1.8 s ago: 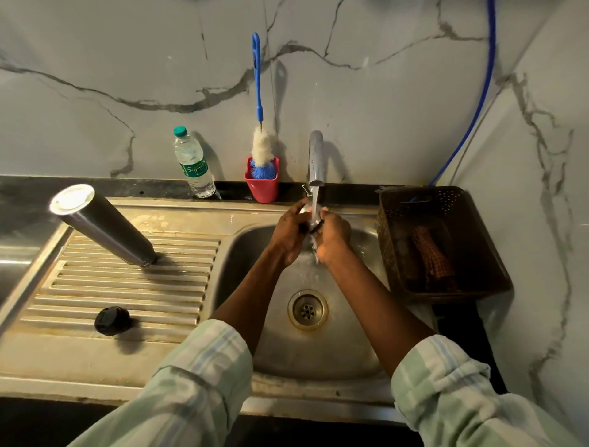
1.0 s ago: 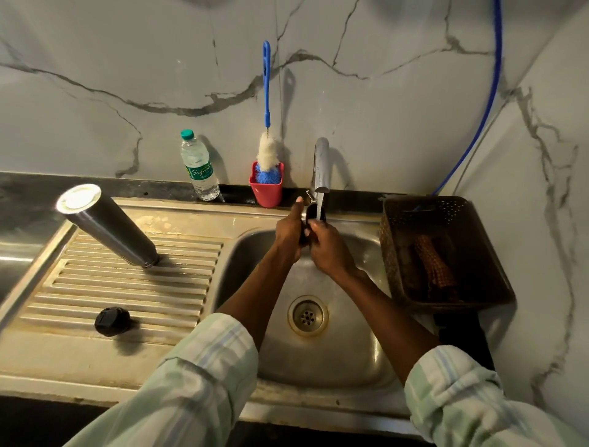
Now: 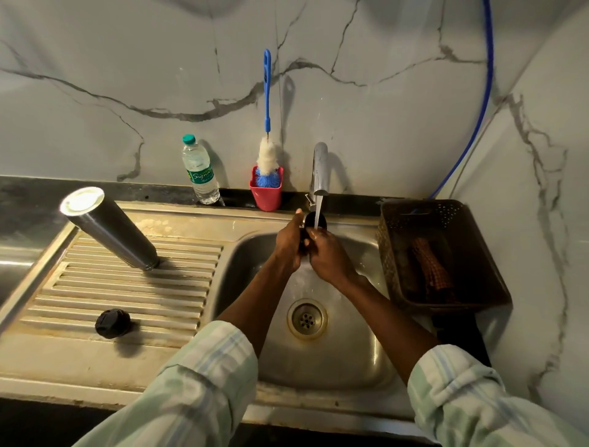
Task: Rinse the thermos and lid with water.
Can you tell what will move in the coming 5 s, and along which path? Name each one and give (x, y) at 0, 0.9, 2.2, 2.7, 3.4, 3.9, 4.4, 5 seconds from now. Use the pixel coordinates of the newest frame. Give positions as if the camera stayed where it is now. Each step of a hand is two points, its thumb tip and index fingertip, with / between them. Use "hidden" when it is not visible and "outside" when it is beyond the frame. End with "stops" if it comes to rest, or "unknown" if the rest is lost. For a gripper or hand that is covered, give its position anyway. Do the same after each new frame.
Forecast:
steel cup lid: (313, 224) hidden (319, 230) (321, 255) (324, 289) (324, 289) (323, 287) (271, 284)
left hand: (304, 213)/(314, 224) (303, 224)/(313, 228) (313, 207)/(323, 205) (304, 254)/(312, 253) (295, 310)/(297, 298) (298, 323)/(297, 314) (293, 316)/(290, 300) (234, 296)/(239, 285)
right hand: (306, 241)/(302, 230) (304, 220)/(307, 208) (303, 237)/(318, 220) (302, 263)/(322, 245) (314, 305)/(332, 283) (317, 303)/(328, 274) (317, 298)/(332, 273) (258, 291)/(282, 272)

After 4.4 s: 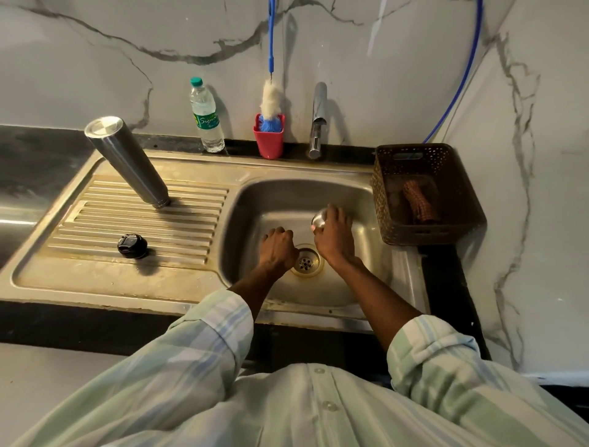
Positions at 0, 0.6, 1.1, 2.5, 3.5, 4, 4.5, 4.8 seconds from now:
steel cup lid: (320, 220) (273, 216) (165, 210) (165, 217) stops
black thermos stopper: (133, 246) (133, 246) (133, 246) (126, 246) (310, 197) (324, 163) (322, 160) (321, 165)
left hand: (293, 246)/(290, 234) (241, 224)/(245, 216) (125, 209)/(133, 204) (104, 221)/(111, 214) (275, 202)/(277, 199) (320, 140)/(314, 149) (310, 140)/(309, 140) (306, 141)/(308, 141)
right hand: (315, 228)/(329, 206) (261, 220)/(284, 204) (145, 214)/(165, 204) (104, 257)/(119, 230) (293, 197)/(312, 183) (313, 160)/(327, 149) (311, 159)/(322, 148) (308, 162)/(321, 150)

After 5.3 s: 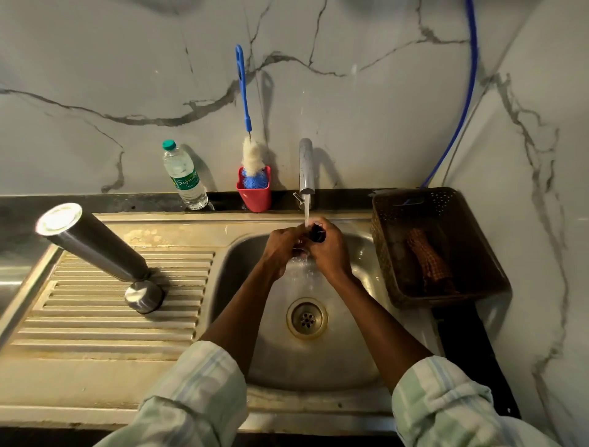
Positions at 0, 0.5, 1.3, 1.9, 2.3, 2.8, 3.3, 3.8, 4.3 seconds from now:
black thermos stopper: (316, 233) (303, 242) (306, 232) (303, 239) (312, 233) (296, 233) (300, 234) (298, 234) (305, 230)
left hand: (305, 226)/(310, 233) (300, 224)/(313, 232) (290, 225)/(300, 227) (295, 235)/(309, 237) (298, 224)/(308, 231) (289, 218)/(299, 224) (294, 221)/(301, 224) (290, 227)/(304, 228) (288, 236)/(302, 238)
right hand: (300, 238)/(308, 220) (309, 228)/(309, 214) (296, 238)/(306, 222) (298, 228)/(307, 216) (300, 237)/(314, 222) (306, 238)/(305, 220) (306, 228)/(308, 217) stops

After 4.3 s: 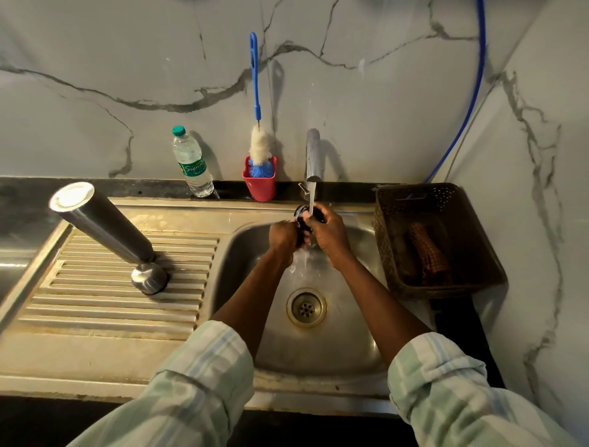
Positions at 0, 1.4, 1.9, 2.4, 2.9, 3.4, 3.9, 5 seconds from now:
black thermos stopper: (309, 219) (309, 220) (310, 219) (303, 220) (306, 224) (314, 217) (313, 221) (318, 274)
left hand: (293, 225)/(306, 227) (296, 206)/(312, 219) (295, 226)/(308, 232) (290, 219)/(298, 219) (295, 196)/(303, 188) (291, 189)/(299, 187) (298, 194)/(310, 186) (288, 287)/(299, 275)
right hand: (308, 215)/(313, 204) (304, 217)/(315, 201) (300, 228)/(304, 204) (295, 221)/(305, 211) (302, 203)/(301, 212) (298, 227)/(304, 215) (302, 232)/(310, 212) (304, 279)/(309, 268)

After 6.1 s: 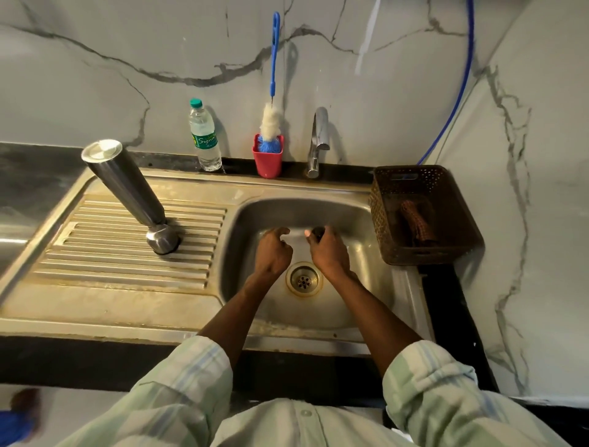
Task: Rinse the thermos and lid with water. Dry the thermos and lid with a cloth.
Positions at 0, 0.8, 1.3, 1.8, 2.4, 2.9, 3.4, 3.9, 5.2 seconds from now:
black thermos stopper: (318, 234) (196, 234) (149, 257) stops
red checked cloth: (417, 222) (417, 222) (417, 222) (417, 222) (417, 222) (417, 222) (417, 222) (412, 208) (248, 217)
left hand: (280, 245)/(287, 230) (151, 236)/(164, 238) (116, 251)/(127, 248) (115, 253)/(125, 245) (118, 242)/(119, 226) (220, 236)/(225, 222) (362, 234)/(368, 222) (389, 213)/(389, 209) (190, 213)/(193, 207)
right hand: (311, 226)/(329, 222) (170, 237)/(193, 227) (126, 264)/(156, 245) (127, 271)/(159, 243) (156, 240)/(172, 231) (255, 236)/(254, 227) (412, 215)/(410, 208) (411, 211)/(417, 214) (240, 212)/(240, 206)

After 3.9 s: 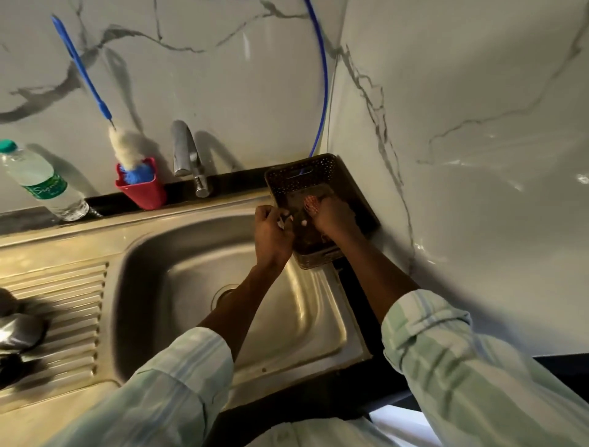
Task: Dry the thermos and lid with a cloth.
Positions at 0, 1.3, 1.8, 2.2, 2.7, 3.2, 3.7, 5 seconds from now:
steel thermos flask: (6, 302) (6, 302) (6, 302) outside (59, 246) (198, 266) (190, 265) (169, 273)
red checked cloth: (313, 205) (118, 276) (64, 288) (63, 289) (97, 262) (172, 206) (148, 199) (122, 261)
left hand: (288, 219)/(287, 214) (21, 304)/(24, 294) outside outside (3, 245)/(16, 238) (160, 249)/(194, 254) (158, 244)/(191, 247) (127, 252)/(161, 254)
right hand: (311, 209)/(319, 209) (103, 276)/(106, 265) (48, 281)/(51, 271) (44, 285)/(52, 266) (87, 257)/(94, 240) (193, 223)/(184, 201) (172, 216)/(158, 194) (141, 275)/(133, 249)

